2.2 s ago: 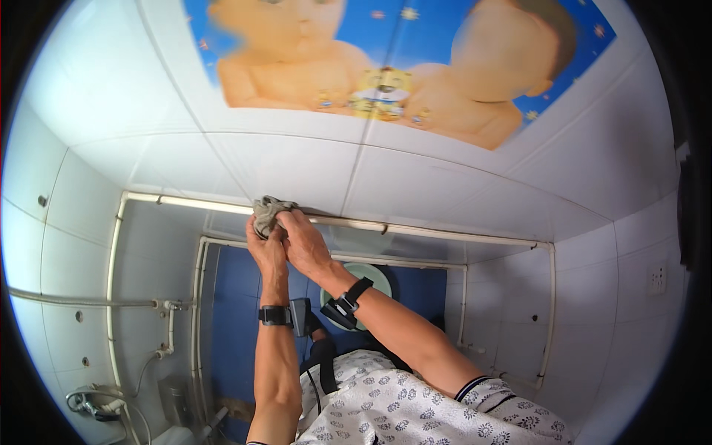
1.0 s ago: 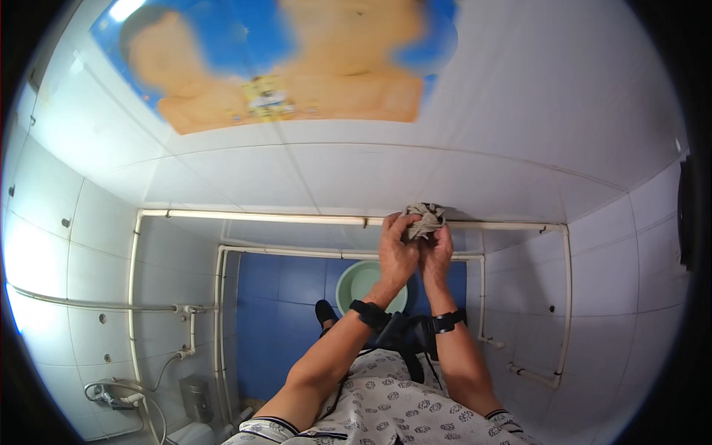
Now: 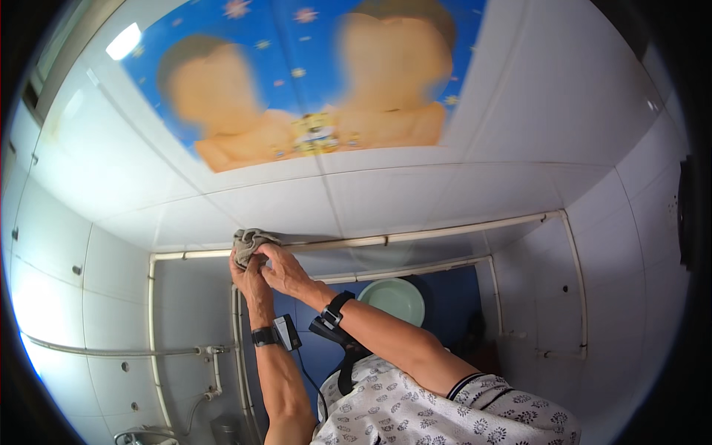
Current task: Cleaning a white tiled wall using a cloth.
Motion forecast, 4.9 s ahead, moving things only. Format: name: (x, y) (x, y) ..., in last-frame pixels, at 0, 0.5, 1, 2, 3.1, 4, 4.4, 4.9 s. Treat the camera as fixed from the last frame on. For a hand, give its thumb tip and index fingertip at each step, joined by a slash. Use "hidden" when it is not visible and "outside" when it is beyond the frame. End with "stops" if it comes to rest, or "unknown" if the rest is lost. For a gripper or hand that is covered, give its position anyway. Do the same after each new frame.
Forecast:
gray cleaning cloth: (251, 245) (368, 231) (459, 219) (230, 231) (452, 190) (307, 197) (208, 210) (274, 190)
left hand: (255, 255)/(241, 243) (373, 242)/(363, 228) (452, 241)/(455, 216) (229, 248)/(213, 234) (459, 226)/(449, 188) (292, 226)/(279, 194) (206, 229)/(187, 212) (285, 212)/(256, 189)
right hand: (263, 266)/(255, 251) (382, 251)/(380, 234) (459, 235)/(462, 223) (230, 254)/(227, 233) (467, 211)/(471, 196) (294, 217)/(311, 198) (208, 233)/(212, 208) (282, 220)/(293, 196)

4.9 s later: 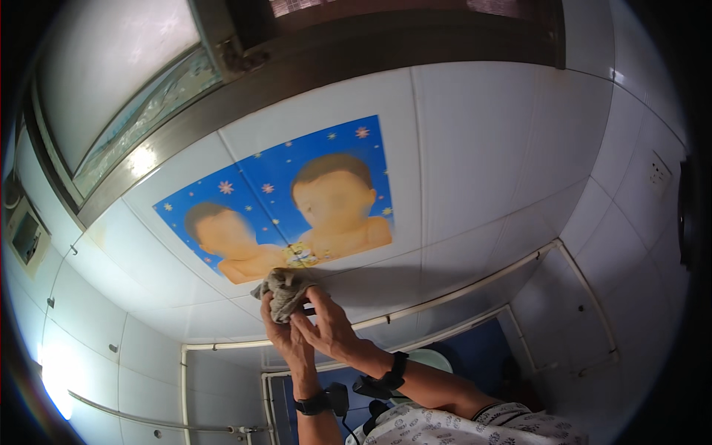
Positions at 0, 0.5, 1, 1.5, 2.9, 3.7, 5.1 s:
gray cleaning cloth: (285, 291) (413, 252) (422, 239) (284, 267) (444, 206) (221, 228) (428, 76)
left hand: (295, 308)/(272, 291) (421, 279)/(404, 250) (402, 279)/(385, 244) (282, 309)/(245, 281) (472, 257)/(421, 218) (247, 280)/(200, 248) (467, 138)/(413, 79)
right hand: (294, 314)/(300, 295) (425, 268)/(432, 252) (424, 257)/(442, 225) (288, 284)/(302, 252) (442, 232)/(465, 203) (224, 256)/(216, 223) (436, 113)/(459, 67)

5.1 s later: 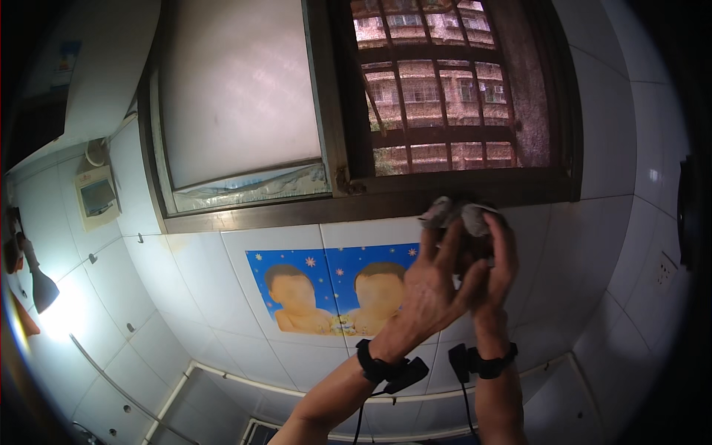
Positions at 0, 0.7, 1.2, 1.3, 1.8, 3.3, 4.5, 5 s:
gray cleaning cloth: (462, 219) (370, 228) (247, 227) (228, 228) (178, 229) (242, 306) (208, 307) (194, 303)
left hand: (479, 265)/(452, 220) (375, 277)/(358, 236) (249, 266)/(240, 240) (231, 267)/(224, 243) (186, 279)/(175, 267) (257, 361)/(266, 355) (243, 367)/(249, 362) (199, 323)/(188, 309)
right hand: (463, 245)/(484, 213) (369, 255)/(391, 217) (246, 250)/(252, 213) (229, 251)/(230, 215) (178, 256)/(163, 228) (249, 313)/(232, 311) (213, 312)/(202, 310) (200, 317)/(194, 311)

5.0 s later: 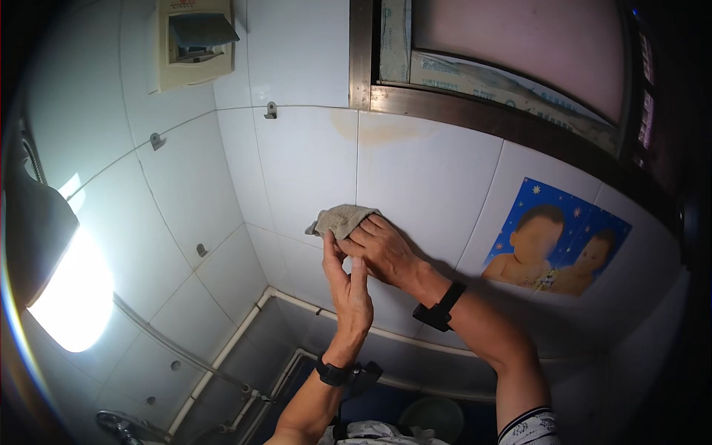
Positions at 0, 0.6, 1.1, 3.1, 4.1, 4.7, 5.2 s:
gray cleaning cloth: (344, 222) (331, 221) (342, 132) (226, 135) (262, 148) (261, 127) (285, 142)
left hand: (359, 257)/(326, 230) (343, 240)/(314, 211) (365, 155)/(353, 122) (229, 138)/(221, 123) (268, 155)/(264, 139) (267, 129)/(257, 114) (298, 153)/(289, 138)
right hand: (347, 243)/(338, 234) (348, 256)/(337, 232) (401, 215)/(394, 206) (396, 221)/(388, 220) (353, 204)/(342, 197) (310, 184)/(306, 180) (321, 176)/(314, 168)

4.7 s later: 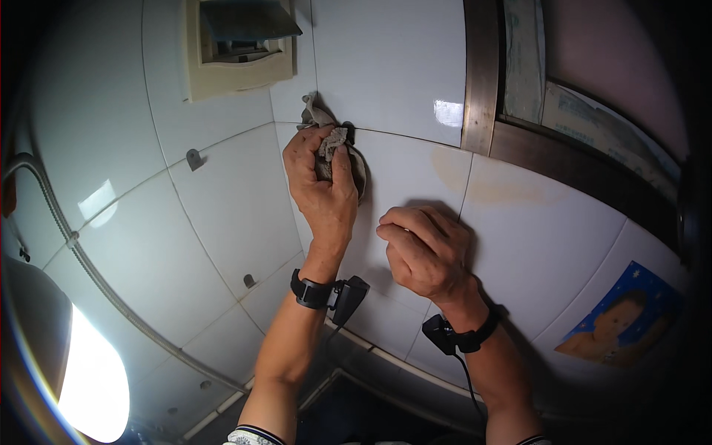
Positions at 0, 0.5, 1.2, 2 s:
gray cleaning cloth: (333, 148) (363, 172) (399, 252) (449, 187)
left hand: (340, 151)/(328, 130) (378, 187)/(370, 167) (408, 259)/(402, 235) (450, 234)/(455, 202)
right hand: (392, 232)/(390, 229) (409, 227)/(404, 221) (444, 220)/(424, 211) (487, 274)/(474, 274)

